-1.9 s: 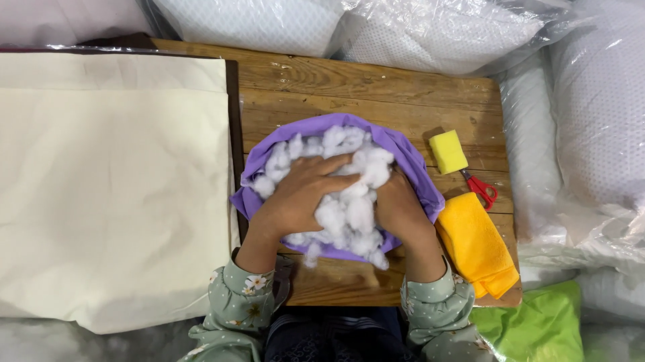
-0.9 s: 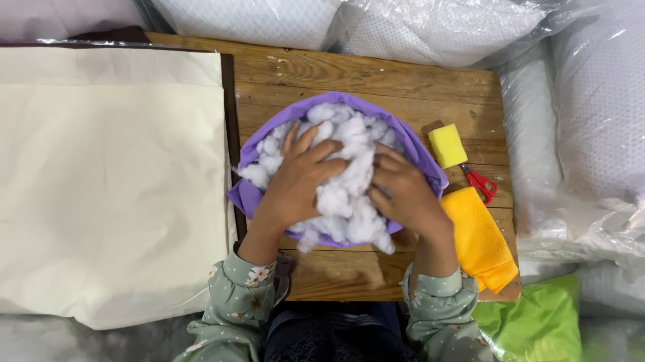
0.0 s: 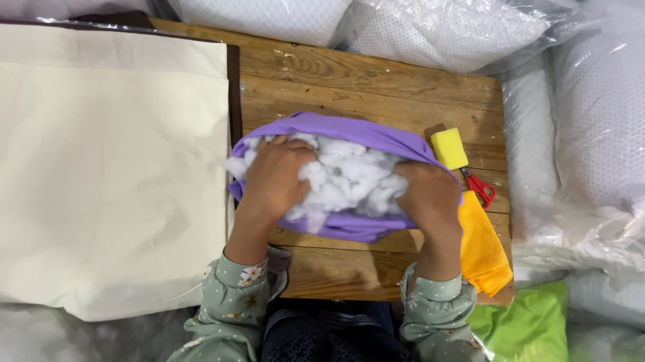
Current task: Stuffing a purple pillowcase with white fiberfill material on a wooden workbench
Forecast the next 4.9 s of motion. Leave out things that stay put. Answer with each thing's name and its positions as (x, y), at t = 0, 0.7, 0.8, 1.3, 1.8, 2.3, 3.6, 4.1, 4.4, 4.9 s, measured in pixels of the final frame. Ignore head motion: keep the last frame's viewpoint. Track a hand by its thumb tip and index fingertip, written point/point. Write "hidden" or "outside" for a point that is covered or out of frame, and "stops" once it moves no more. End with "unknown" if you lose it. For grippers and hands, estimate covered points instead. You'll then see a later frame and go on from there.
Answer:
purple pillowcase: (343, 178) (342, 171) (343, 172) (351, 176) (353, 175) (343, 174) (351, 166) (354, 175) (363, 191) (367, 170)
mass of white fiberfill stuffing: (338, 179) (336, 171) (337, 170) (341, 173) (339, 176) (345, 165) (346, 167) (353, 175) (360, 182) (365, 167)
left hand: (310, 186)/(320, 166) (335, 184)/(330, 181) (341, 182)/(338, 174) (268, 142)/(273, 150) (258, 127)/(264, 137) (329, 218)/(337, 167) (402, 195)/(405, 141) (412, 177)/(408, 181) (431, 225)/(426, 224) (354, 180)/(358, 166)
right hand: (400, 196)/(389, 181) (337, 196)/(336, 158) (345, 199)/(354, 176) (349, 203)/(355, 189) (355, 203)/(366, 175) (335, 207)/(341, 174) (428, 170)/(431, 180) (452, 157)/(456, 188) (474, 164)/(473, 190) (419, 208)/(420, 206)

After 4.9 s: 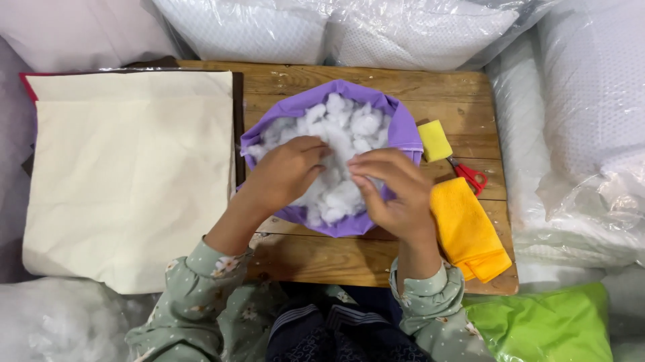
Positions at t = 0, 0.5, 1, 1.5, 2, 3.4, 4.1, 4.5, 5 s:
purple pillowcase: (333, 159) (328, 179) (348, 185) (341, 188) (345, 205) (351, 214) (340, 210) (356, 205) (343, 202)
mass of white fiberfill stuffing: (331, 156) (327, 177) (340, 189) (332, 189) (336, 207) (347, 204) (333, 199) (354, 200) (343, 209)
left hand: (322, 168)/(325, 156) (326, 203)/(312, 184) (319, 222)/(315, 203) (320, 227)/(332, 173) (297, 225)/(298, 199) (253, 203)/(258, 190) (233, 199)/(237, 178) (331, 220)/(354, 176) (282, 216)/(313, 181)
right hand: (348, 173)/(348, 171) (352, 209)/(351, 193) (363, 220)/(373, 206) (349, 212)/(340, 164) (368, 224)/(365, 209) (350, 238)/(345, 227) (279, 233)/(285, 230) (351, 259)/(342, 206) (380, 242)/(375, 191)

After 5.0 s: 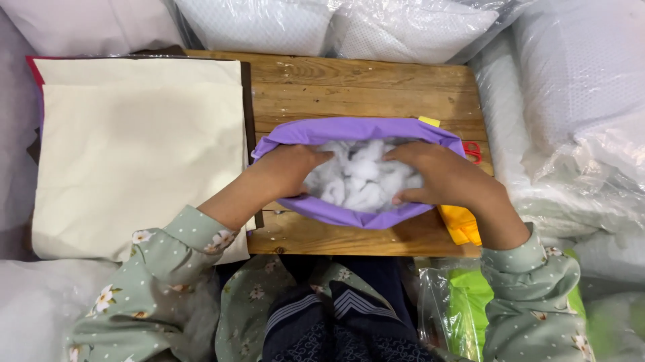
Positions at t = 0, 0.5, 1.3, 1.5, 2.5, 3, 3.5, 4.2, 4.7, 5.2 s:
purple pillowcase: (358, 172) (351, 174) (374, 188) (368, 185) (338, 176) (338, 176) (338, 176) (338, 176) (338, 176) (360, 168)
mass of white fiberfill stuffing: (361, 176) (353, 169) (380, 190) (369, 185) (338, 175) (338, 175) (338, 175) (338, 175) (338, 175) (378, 193)
handful of white fiberfill: hidden hidden hidden hidden outside outside outside outside (217, 244) (369, 158)
left hand: (299, 190)/(326, 157) (328, 192)/(331, 170) (343, 212)/(360, 181) (341, 196)/(353, 173) outside/(28, 360) outside outside/(115, 343) outside (245, 351)/(114, 259) (341, 177)/(340, 181)
right hand: (396, 202)/(389, 159) (363, 188)/(351, 183) (407, 204)/(404, 186) (378, 198)/(375, 166) (356, 253)/(354, 248) outside outside outside (267, 235)/(274, 213) (381, 187)/(377, 178)

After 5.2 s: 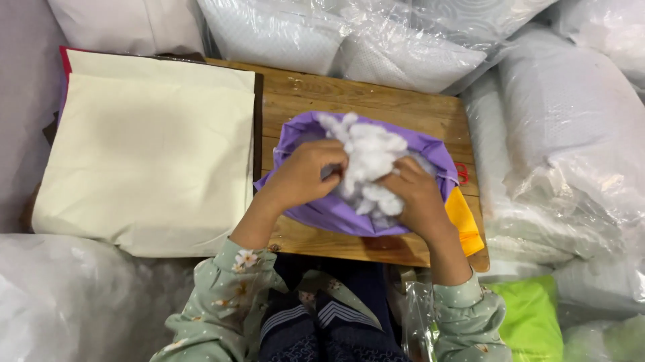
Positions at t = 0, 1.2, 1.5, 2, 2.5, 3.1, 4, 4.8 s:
purple pillowcase: (358, 176) (358, 182) (358, 187) (357, 179) (356, 190) (357, 187) (357, 192) (354, 195)
mass of white fiberfill stuffing: (373, 196) (366, 184) (361, 184) (362, 180) (358, 186) (371, 185) (362, 193) (361, 183)
left hand: (342, 177)/(341, 179) (345, 206)/(360, 135) (341, 202)/(358, 133) (344, 203)/(349, 150) (365, 227)/(373, 153) (361, 210)/(363, 152) (333, 200)/(338, 187) (335, 195)/(325, 149)
right hand: (376, 191)/(373, 182) (396, 189)/(397, 149) (355, 195)/(358, 165) (375, 181)/(392, 137) (364, 197)/(359, 188) (388, 204)/(398, 156) (368, 205)/(377, 186) (401, 168)/(398, 158)

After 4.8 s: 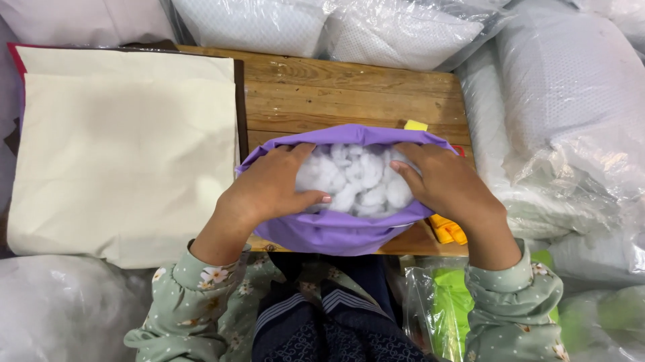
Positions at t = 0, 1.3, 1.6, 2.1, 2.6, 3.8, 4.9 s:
purple pillowcase: (348, 190) (348, 171) (331, 171) (335, 143) (340, 104) (322, 155) (319, 153)
mass of white fiberfill stuffing: (355, 181) (348, 169) hidden hidden hidden hidden hidden
left hand: (327, 198)/(314, 147) (230, 158)/(219, 133) (199, 123)/(194, 63) (200, 68)/(216, 31) (248, 163)/(235, 143) (276, 242)/(258, 235) (392, 244)/(390, 238)
right hand: (396, 164)/(393, 151) (495, 141)/(483, 136) (481, 144)/(483, 134) (480, 88)/(477, 84) (458, 171)/(462, 165) (398, 238)/(404, 227) (392, 237)/(390, 228)

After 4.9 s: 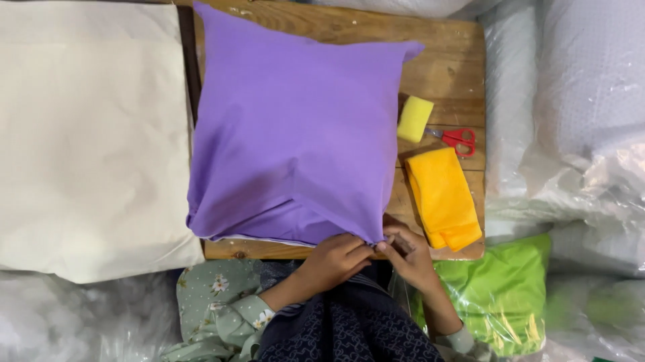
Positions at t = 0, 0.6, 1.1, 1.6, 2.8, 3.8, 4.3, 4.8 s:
purple pillowcase: (295, 136) (297, 131) (295, 140) (296, 147) (319, 154) (310, 176) (309, 164) (310, 153)
left hand: (376, 258)/(374, 251) (373, 249)/(369, 249) (378, 256)/(377, 249) (379, 255)/(389, 252) (255, 258)/(260, 261) (306, 125)/(283, 70) (298, 148)/(298, 114) (230, 50)/(235, 63)
right hand: (378, 243)/(377, 232) (379, 241)/(374, 238) (383, 255)/(376, 245) (381, 248)/(384, 248) (444, 232)/(441, 230) (361, 149)/(371, 92) (304, 153)/(310, 115) (392, 74)/(405, 72)

